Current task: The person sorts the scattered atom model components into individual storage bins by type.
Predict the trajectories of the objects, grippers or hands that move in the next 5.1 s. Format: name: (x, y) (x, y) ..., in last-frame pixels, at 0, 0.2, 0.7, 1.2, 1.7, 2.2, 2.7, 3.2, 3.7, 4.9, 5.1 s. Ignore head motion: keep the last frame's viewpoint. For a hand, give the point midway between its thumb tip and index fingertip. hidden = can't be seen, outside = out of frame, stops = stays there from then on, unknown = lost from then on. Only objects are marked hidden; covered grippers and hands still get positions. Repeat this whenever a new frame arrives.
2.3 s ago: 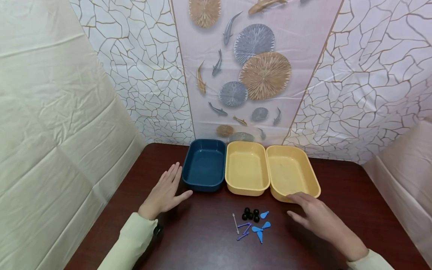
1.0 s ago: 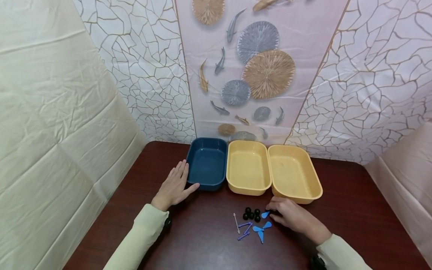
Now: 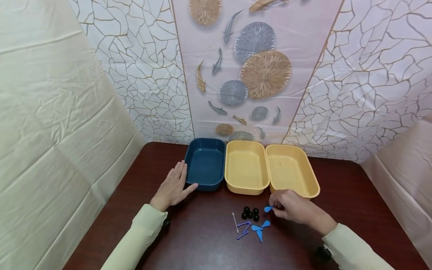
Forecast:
blue teardrop-shaped model piece: (268, 209) (268, 204) (260, 186) (243, 171) (225, 162) (213, 163) (210, 172) stops
right hand: (277, 208) (277, 202) (270, 185) (252, 171) (234, 161) (221, 163) (219, 162) (235, 166) (259, 183) (271, 221) (271, 224)

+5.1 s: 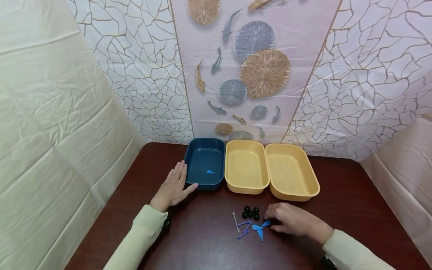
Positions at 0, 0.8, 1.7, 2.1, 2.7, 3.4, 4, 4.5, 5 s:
blue teardrop-shaped model piece: (267, 224) (266, 223) (264, 206) (259, 189) (244, 171) (225, 162) (206, 171) (206, 178) (206, 178)
right hand: (271, 223) (274, 225) (272, 208) (267, 191) (252, 174) (232, 164) (213, 170) (224, 167) (245, 178)

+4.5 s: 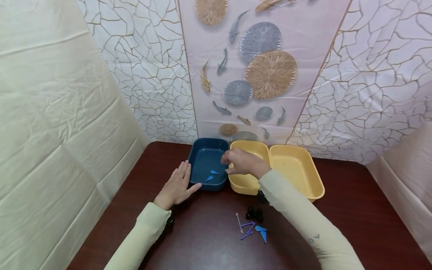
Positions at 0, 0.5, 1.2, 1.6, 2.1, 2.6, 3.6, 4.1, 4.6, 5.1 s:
blue teardrop-shaped model piece: (259, 229) (259, 229) (259, 229) (259, 229) (259, 229) (260, 232) (257, 214) (246, 192) (229, 171) (218, 165)
right hand: (228, 168) (249, 179) (269, 211) (268, 223) (268, 230) (269, 231) (265, 214) (254, 191) (239, 171) (226, 165)

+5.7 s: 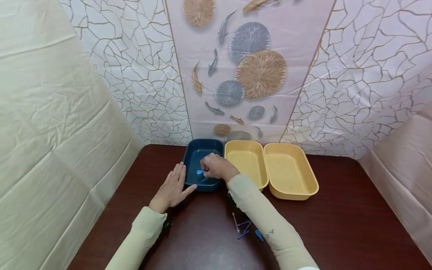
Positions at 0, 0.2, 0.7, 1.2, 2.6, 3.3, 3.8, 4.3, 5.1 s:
blue teardrop-shaped model piece: (259, 234) (259, 234) (259, 234) (259, 234) (259, 234) (259, 234) (257, 235) (259, 224) (251, 189)
right hand: (208, 171) (206, 167) (221, 175) (244, 199) (268, 233) (265, 237) (263, 235) (266, 225) (257, 190)

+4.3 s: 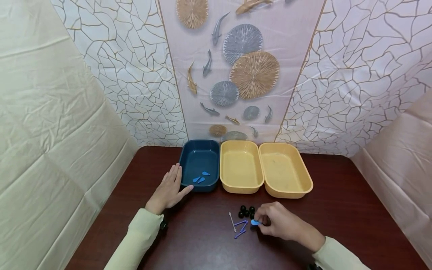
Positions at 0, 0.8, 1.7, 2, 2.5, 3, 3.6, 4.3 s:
blue teardrop-shaped model piece: (254, 223) (247, 188) (217, 169) (208, 164) (204, 175) stops
right hand: (261, 223) (253, 189) (224, 170) (214, 165) (207, 163) (220, 163) (239, 175) (254, 194)

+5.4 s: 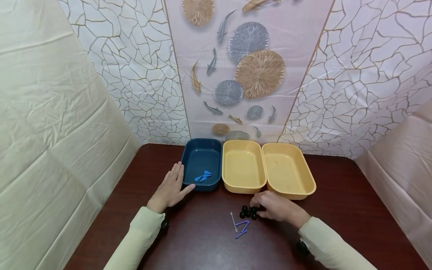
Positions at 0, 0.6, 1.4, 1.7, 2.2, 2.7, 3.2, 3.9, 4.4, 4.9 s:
black atom ball: (254, 209) (257, 201) (257, 171) (253, 166) (246, 164) (241, 159) stops
right hand: (257, 209) (261, 201) (259, 173) (255, 168) (249, 166) (250, 162) (254, 166) (258, 189) (260, 207) (260, 214)

